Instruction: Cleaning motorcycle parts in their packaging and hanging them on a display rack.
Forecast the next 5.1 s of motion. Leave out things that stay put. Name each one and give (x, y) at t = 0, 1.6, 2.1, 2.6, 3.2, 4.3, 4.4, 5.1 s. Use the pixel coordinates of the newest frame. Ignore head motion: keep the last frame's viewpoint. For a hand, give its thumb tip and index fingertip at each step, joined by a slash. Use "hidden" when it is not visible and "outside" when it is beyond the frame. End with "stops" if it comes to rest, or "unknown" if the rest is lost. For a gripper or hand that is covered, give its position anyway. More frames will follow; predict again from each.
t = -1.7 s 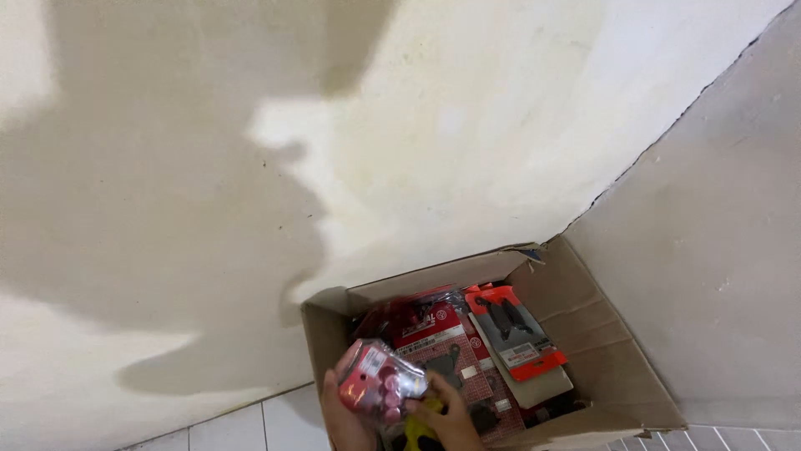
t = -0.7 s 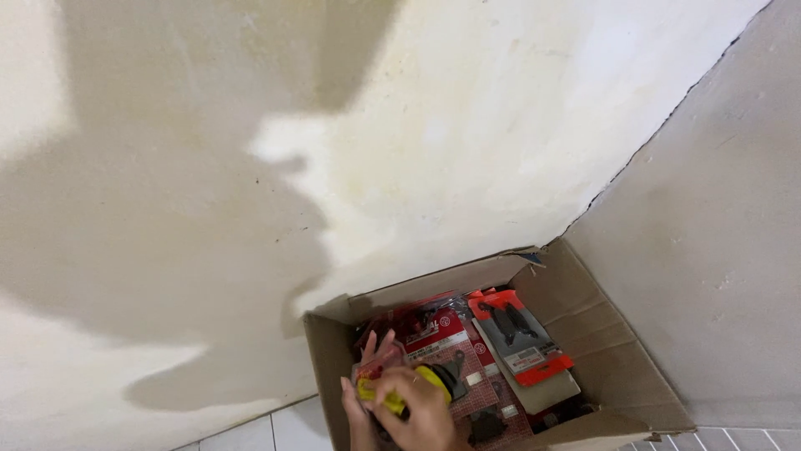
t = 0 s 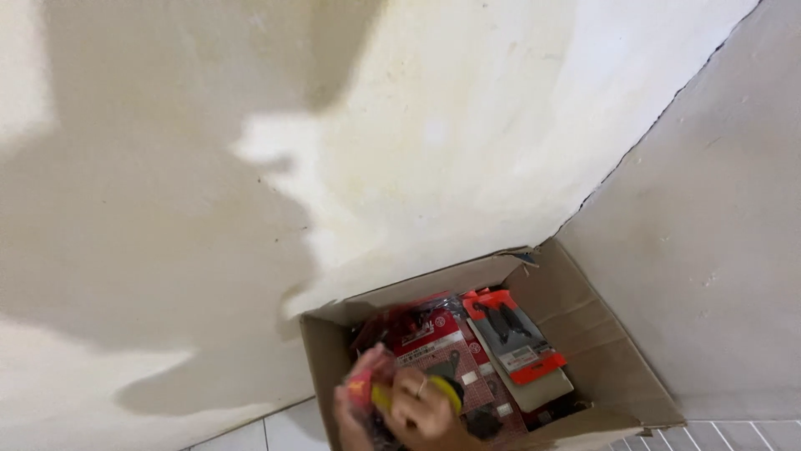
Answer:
small red blister pack of rollers: (367, 382) hidden hidden outside hidden hidden hidden hidden
yellow cleaning cloth: (407, 396) hidden hidden hidden hidden hidden hidden outside

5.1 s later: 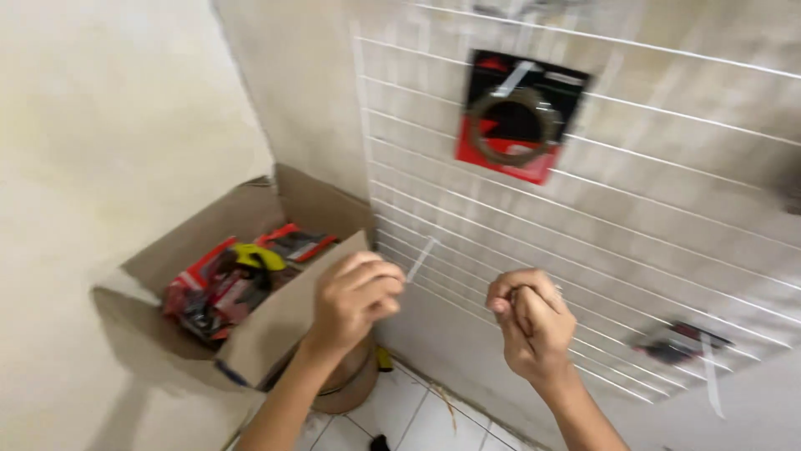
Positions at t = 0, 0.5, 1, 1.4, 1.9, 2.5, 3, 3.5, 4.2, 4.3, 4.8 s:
yellow cleaning cloth: (257, 259) (257, 259) (243, 339) (208, 360) (195, 349) (173, 331) (169, 332) (194, 349) (182, 363) (183, 364) (205, 352)
left hand: (393, 291)/(387, 291) (202, 331)/(217, 327) (235, 362)/(225, 355) (225, 367)/(210, 353) (211, 375)/(198, 360) (223, 378)/(196, 346) (231, 366)/(196, 349) (219, 384)/(197, 361) (172, 393)/(175, 387) (170, 396)/(175, 389) (196, 379)/(185, 378)
right hand: (495, 292)/(529, 324) (275, 308)/(289, 303) (273, 333)/(260, 319) (239, 344)/(245, 337) (237, 336)/(237, 325) (223, 366)/(213, 356) (237, 356)/(206, 361) (227, 332)/(228, 327) (234, 364)/(233, 349) (235, 364)/(232, 350) (252, 335)/(246, 319)

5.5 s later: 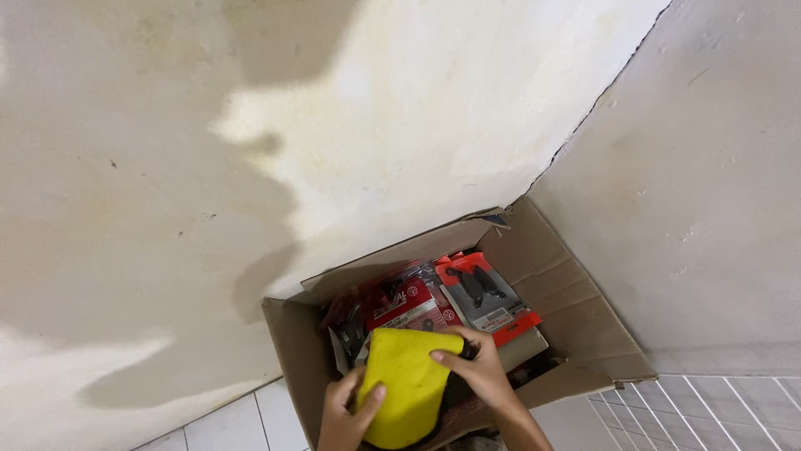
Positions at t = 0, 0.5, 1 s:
yellow cleaning cloth: (407, 382) (392, 371) (415, 400)
left hand: (376, 382)/(380, 376) (358, 368)/(359, 354) (374, 408)/(385, 399)
right hand: (431, 359)/(430, 345) (420, 377)/(418, 337) (440, 372)/(438, 365)

